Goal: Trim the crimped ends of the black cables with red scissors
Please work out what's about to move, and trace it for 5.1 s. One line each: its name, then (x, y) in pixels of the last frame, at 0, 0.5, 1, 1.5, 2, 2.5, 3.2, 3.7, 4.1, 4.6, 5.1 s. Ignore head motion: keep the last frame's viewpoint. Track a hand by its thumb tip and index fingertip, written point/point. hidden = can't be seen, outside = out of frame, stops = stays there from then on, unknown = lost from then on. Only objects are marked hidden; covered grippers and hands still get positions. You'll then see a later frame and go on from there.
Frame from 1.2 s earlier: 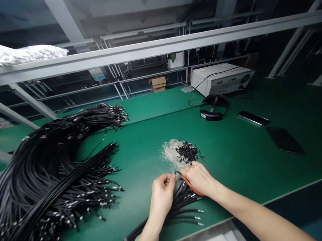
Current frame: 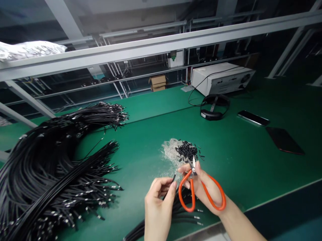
red-handled scissors: (198, 185) (197, 188) (194, 190) (195, 186) (198, 194) (196, 196) (191, 187) (190, 186) (190, 179) (188, 185) (188, 185)
single black cable: (170, 187) (171, 187) (172, 189) (176, 193) (174, 187) (175, 185) (169, 183) (170, 184) (169, 179) stops
left hand: (176, 185)/(173, 183) (176, 187)/(169, 183) (176, 190)/(170, 188) (180, 193)/(183, 205) (178, 191)/(179, 185) (176, 190)/(177, 182) (175, 178)/(177, 179) (175, 178)/(177, 181) (174, 173)/(175, 174) (173, 175)/(175, 174) (172, 174)/(173, 175)
right hand: (196, 163)/(181, 170) (191, 167)/(176, 166) (180, 178)/(178, 182) (181, 184)/(182, 191) (183, 180)/(181, 180) (183, 179)/(182, 183) (184, 176)/(186, 175) (189, 174)/(187, 177) (184, 169)/(186, 171) (186, 172)/(185, 175) (182, 172)/(184, 175)

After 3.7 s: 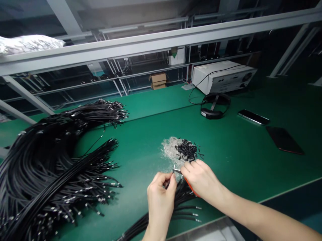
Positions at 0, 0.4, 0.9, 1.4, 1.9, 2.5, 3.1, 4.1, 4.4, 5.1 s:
red-handled scissors: (189, 184) (188, 177) (186, 183) (187, 183) (186, 183) (187, 183) (194, 181) (189, 189) (189, 189) (196, 187)
left hand: (174, 176)/(176, 179) (172, 171)/(174, 172) (172, 173)/(173, 172) (171, 172)/(172, 173) (171, 173)/(172, 176) (174, 181)/(173, 178) (175, 183)/(176, 184) (176, 183)/(173, 185) stops
right hand: (188, 172)/(186, 176) (183, 167)/(185, 169) (185, 170)/(184, 173) (181, 170)/(183, 173) (182, 170)/(182, 175) (174, 170)/(177, 177) (177, 168)/(180, 176) (181, 178)/(180, 176) (184, 176)/(180, 176) (179, 175)/(179, 180)

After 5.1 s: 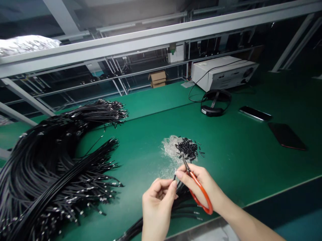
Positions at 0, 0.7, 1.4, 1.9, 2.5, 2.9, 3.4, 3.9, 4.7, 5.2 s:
red-handled scissors: (197, 186) (200, 187) (197, 193) (206, 201) (211, 215) (208, 195) (197, 188) (192, 190) (229, 176) (234, 175)
single black cable: (173, 181) (173, 183) (173, 183) (177, 189) (179, 197) (180, 184) (177, 182) (175, 182) (178, 182) hidden
bundle of black cables: (137, 228) (137, 228) (137, 228) (137, 228) (137, 228) (137, 228) (137, 228) (137, 228) (137, 228) (146, 221)
left hand: (178, 184)/(176, 183) (178, 185)/(178, 185) (178, 185)/(177, 186) (180, 191)/(181, 191) (184, 201)/(184, 198) (185, 189)/(185, 187) (181, 181)/(182, 187) (177, 180)/(181, 184) (183, 181)/(186, 180) (154, 225)/(145, 210)
right hand: (179, 174)/(179, 178) (181, 176)/(180, 181) (180, 174)/(179, 182) (183, 182)/(183, 185) (185, 193)/(184, 193) (188, 181)/(189, 187) (185, 177)/(186, 181) (188, 176)/(186, 180) (218, 167)/(222, 161) (231, 169)/(230, 165)

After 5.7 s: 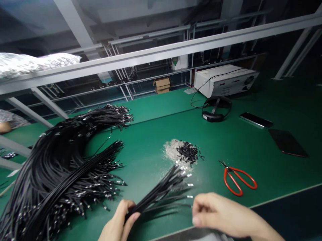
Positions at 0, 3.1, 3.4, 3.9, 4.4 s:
bundle of black cables: (138, 208) outside outside hidden hidden
left hand: (135, 210)/(133, 204) (250, 122)/(254, 115) outside outside outside

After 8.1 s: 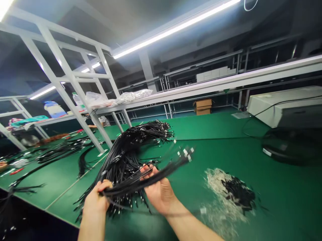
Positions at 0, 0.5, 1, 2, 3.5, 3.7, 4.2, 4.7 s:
bundle of black cables: (118, 191) (145, 210) (162, 211) (161, 216) (157, 213) (160, 211) (164, 210) (170, 219)
left hand: (103, 183)/(102, 182) (148, 200)/(149, 192) (174, 211)/(173, 197) (177, 215)/(171, 204) (163, 213)/(167, 201) (173, 217)/(171, 202) (178, 210)/(172, 201) (181, 222)/(177, 213)
right hand: (154, 170)/(151, 168) (183, 176)/(173, 167) (233, 187)/(211, 179) (220, 196)/(207, 184) (197, 214)/(190, 197) (202, 210)/(195, 207) (232, 203)/(209, 218) (212, 207)/(203, 199)

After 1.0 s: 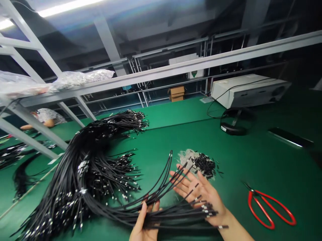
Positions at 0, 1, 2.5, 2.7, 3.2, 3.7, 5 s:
bundle of black cables: (132, 216) (131, 221) (126, 221) (128, 217) (132, 215) (139, 222) (177, 204)
left hand: (148, 207)/(146, 192) (150, 210)/(145, 200) (135, 214)/(138, 201) (145, 215)/(142, 201) (148, 208)/(143, 200) (153, 219)/(149, 210) (184, 206)/(180, 208)
right hand: (199, 170)/(180, 167) (188, 181)/(178, 172) (167, 207)/(162, 189) (172, 200)/(166, 197) (198, 184)/(179, 204) (180, 195)/(173, 188) (193, 175)/(187, 174)

